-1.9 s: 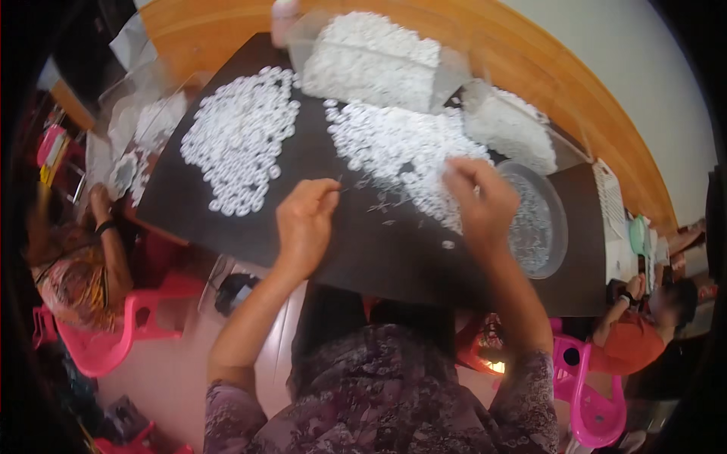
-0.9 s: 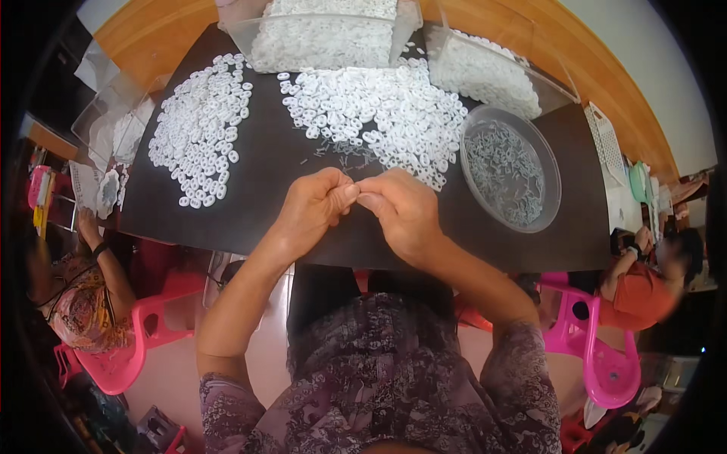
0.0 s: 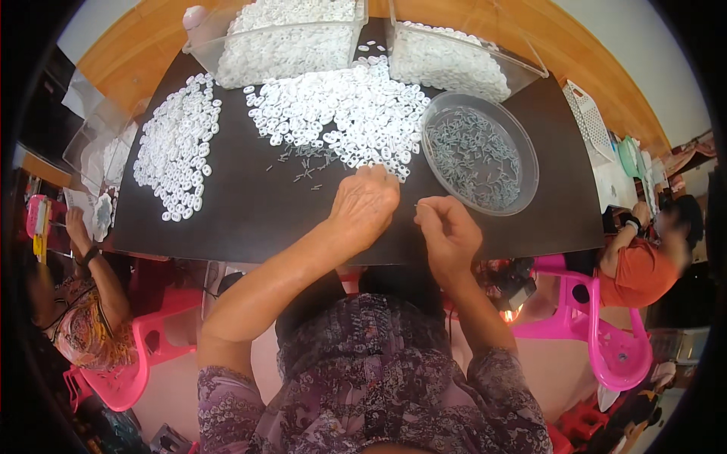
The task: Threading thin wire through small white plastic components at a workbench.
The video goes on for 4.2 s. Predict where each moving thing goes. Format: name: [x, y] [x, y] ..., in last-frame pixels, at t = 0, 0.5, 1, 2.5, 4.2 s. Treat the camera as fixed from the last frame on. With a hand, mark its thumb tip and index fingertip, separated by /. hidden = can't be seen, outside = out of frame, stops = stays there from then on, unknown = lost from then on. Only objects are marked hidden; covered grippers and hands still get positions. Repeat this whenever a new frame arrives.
small white plastic clip: hidden [340, 199] [319, 205] [313, 216] outside
thin metal wire pin: hidden [362, 203] [332, 214] [322, 221] hidden
left hand: [382, 197]/[385, 192] [340, 195]/[343, 198] [322, 208]/[327, 206] [314, 215]/[322, 216] outside
right hand: [423, 210]/[421, 207] [372, 202]/[369, 200] [341, 210]/[338, 207] [330, 218]/[329, 215] [269, 403]/[283, 397]

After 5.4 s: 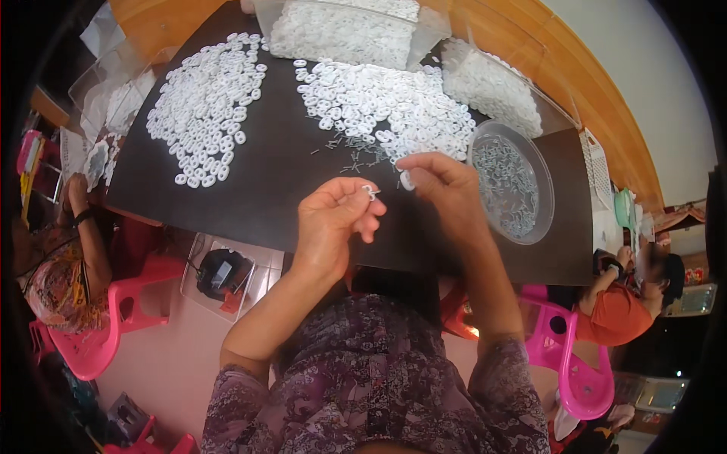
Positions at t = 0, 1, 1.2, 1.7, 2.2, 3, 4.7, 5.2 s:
small white plastic clip: [369, 192] [357, 196] [356, 191] [360, 191] [357, 200] [351, 203] [352, 211] [355, 213]
thin metal wire pin: [376, 192] hidden hidden [366, 195] [366, 195] [359, 201] hidden hidden
white oval plastic piece with holes: [407, 179] [369, 201] [369, 197] [376, 197] [374, 186] [363, 191] [355, 202] [355, 205]
left hand: [364, 187]/[372, 189] [352, 192]/[362, 195] [355, 188]/[363, 190] [358, 189]/[366, 191] [359, 198]/[361, 192] [355, 203]/[356, 196] [350, 211]/[353, 190] [350, 212]/[351, 191]
right hand: [414, 174]/[402, 167] [385, 207]/[381, 202] [384, 202]/[382, 195] [384, 201]/[383, 191] [386, 188]/[379, 185] [373, 192]/[370, 189] [363, 211]/[365, 195] [363, 213]/[363, 195]

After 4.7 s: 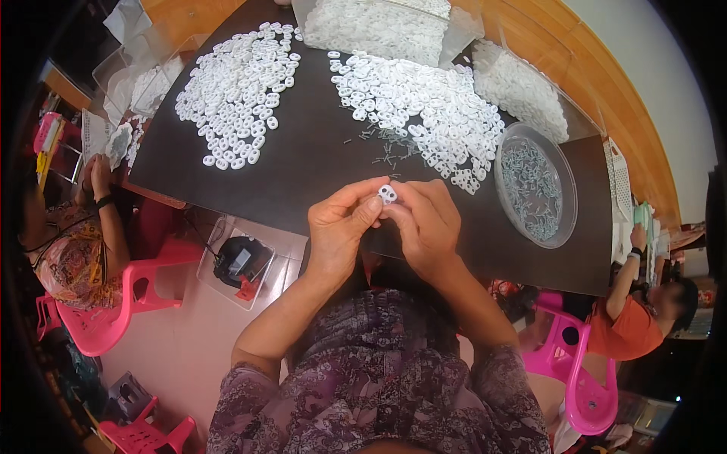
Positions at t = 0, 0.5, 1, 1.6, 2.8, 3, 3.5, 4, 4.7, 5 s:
thin metal wire pin: hidden hidden hidden hidden hidden [380, 161] [415, 184] hidden hidden hidden
left hand: [382, 201]/[385, 181] [381, 202]/[383, 181] [379, 195]/[381, 181] [381, 201]/[383, 190] [342, 142]/[340, 140] [366, 157]/[359, 153] [418, 168]/[411, 181] [427, 172]/[422, 156] [413, 127]/[415, 123] [412, 128]/[408, 126]
right hand: [394, 203]/[398, 186] [394, 204]/[396, 185] [386, 206]/[396, 186] [388, 206]/[398, 190] [453, 130]/[453, 124] [401, 174]/[402, 164] [425, 189]/[426, 188] [421, 190]/[429, 183] [433, 203]/[435, 206] [427, 202]/[431, 206]

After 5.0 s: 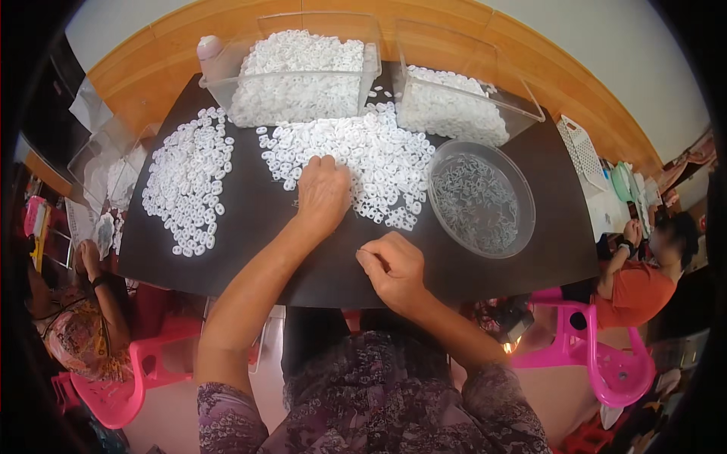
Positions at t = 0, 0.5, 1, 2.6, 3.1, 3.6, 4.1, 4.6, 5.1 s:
thin metal wire pin: hidden hidden hidden [326, 253] [323, 260] [319, 254] [316, 248] [313, 242] [309, 239]
small white plastic clip: hidden hidden [346, 201] [318, 256] [320, 260] [317, 257] [317, 257] [307, 247] [305, 244]
left hand: [343, 181]/[339, 181] [347, 184]/[343, 185] [344, 201]/[341, 201] [317, 258]/[321, 244] [317, 260]/[321, 250] [314, 260]/[312, 240] [317, 260]/[315, 238] [307, 251]/[310, 237] [305, 245]/[307, 234]
right hand: [364, 251]/[367, 254] [366, 248]/[369, 250] [370, 238]/[372, 239] [336, 255]/[335, 257] [333, 259]/[334, 262] [331, 258]/[329, 257] [328, 257]/[327, 259] [355, 188]/[352, 182] [340, 211]/[339, 202]

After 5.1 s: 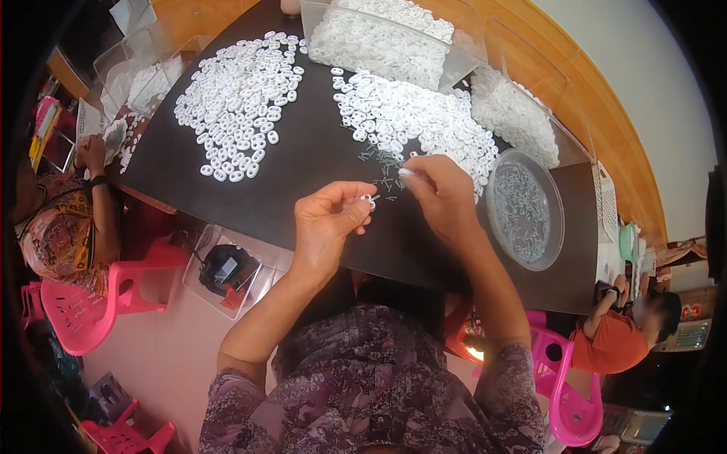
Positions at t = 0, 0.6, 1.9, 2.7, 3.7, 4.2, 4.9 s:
thin metal wire pin: [375, 196] [383, 209] [374, 213] hidden hidden hidden hidden
small white plastic clip: [368, 201] [376, 216] [367, 219] [366, 219] [374, 223] stops
white oval plastic piece with holes: [406, 173] [393, 201] [380, 208] [372, 211] [375, 214] stops
left hand: [370, 202]/[373, 190] [374, 215]/[378, 202] [367, 219]/[369, 208] [368, 217]/[368, 202] [366, 218]/[371, 202] [367, 222]/[368, 203] [368, 227]/[369, 207]
right hand: [410, 178]/[413, 169] [403, 202]/[394, 191] [390, 209]/[384, 200] [384, 212]/[378, 203] [379, 227]/[378, 206] [379, 228]/[380, 205] [384, 227]/[384, 207]

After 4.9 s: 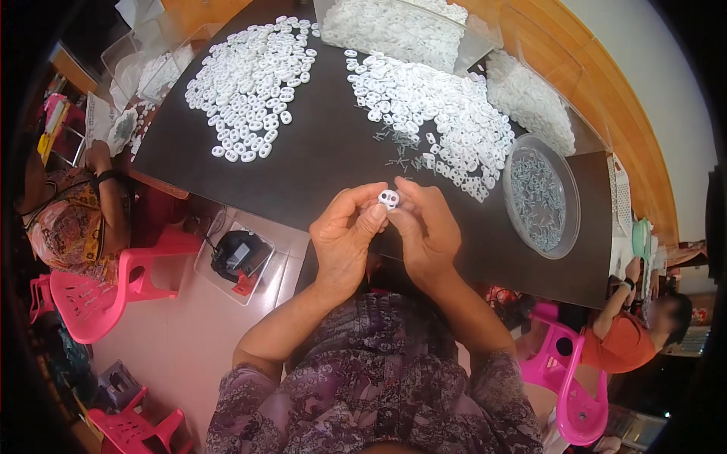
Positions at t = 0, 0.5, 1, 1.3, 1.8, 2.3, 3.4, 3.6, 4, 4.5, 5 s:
white oval plastic piece with holes: [389, 199] [387, 202] [384, 205] [385, 208] [388, 214] [413, 209] hidden hidden hidden hidden hidden
left hand: [382, 208]/[383, 187] [381, 210]/[383, 184] [375, 210]/[377, 191] [374, 213]/[377, 193] [378, 218]/[379, 200] [389, 208]/[395, 189] [394, 168]/[386, 164] [416, 179]/[404, 184] [428, 152]/[423, 152] [421, 148]/[418, 144] [414, 166]/[413, 166]
right hand: [398, 208]/[399, 187] [392, 210]/[390, 191] [383, 215]/[390, 196] [380, 216]/[390, 198] [383, 218]/[393, 201] [423, 208]/[426, 201] [478, 129]/[476, 118] [422, 188]/[423, 180] [450, 202]/[450, 201] [451, 207]/[452, 204] [434, 192]/[432, 186]

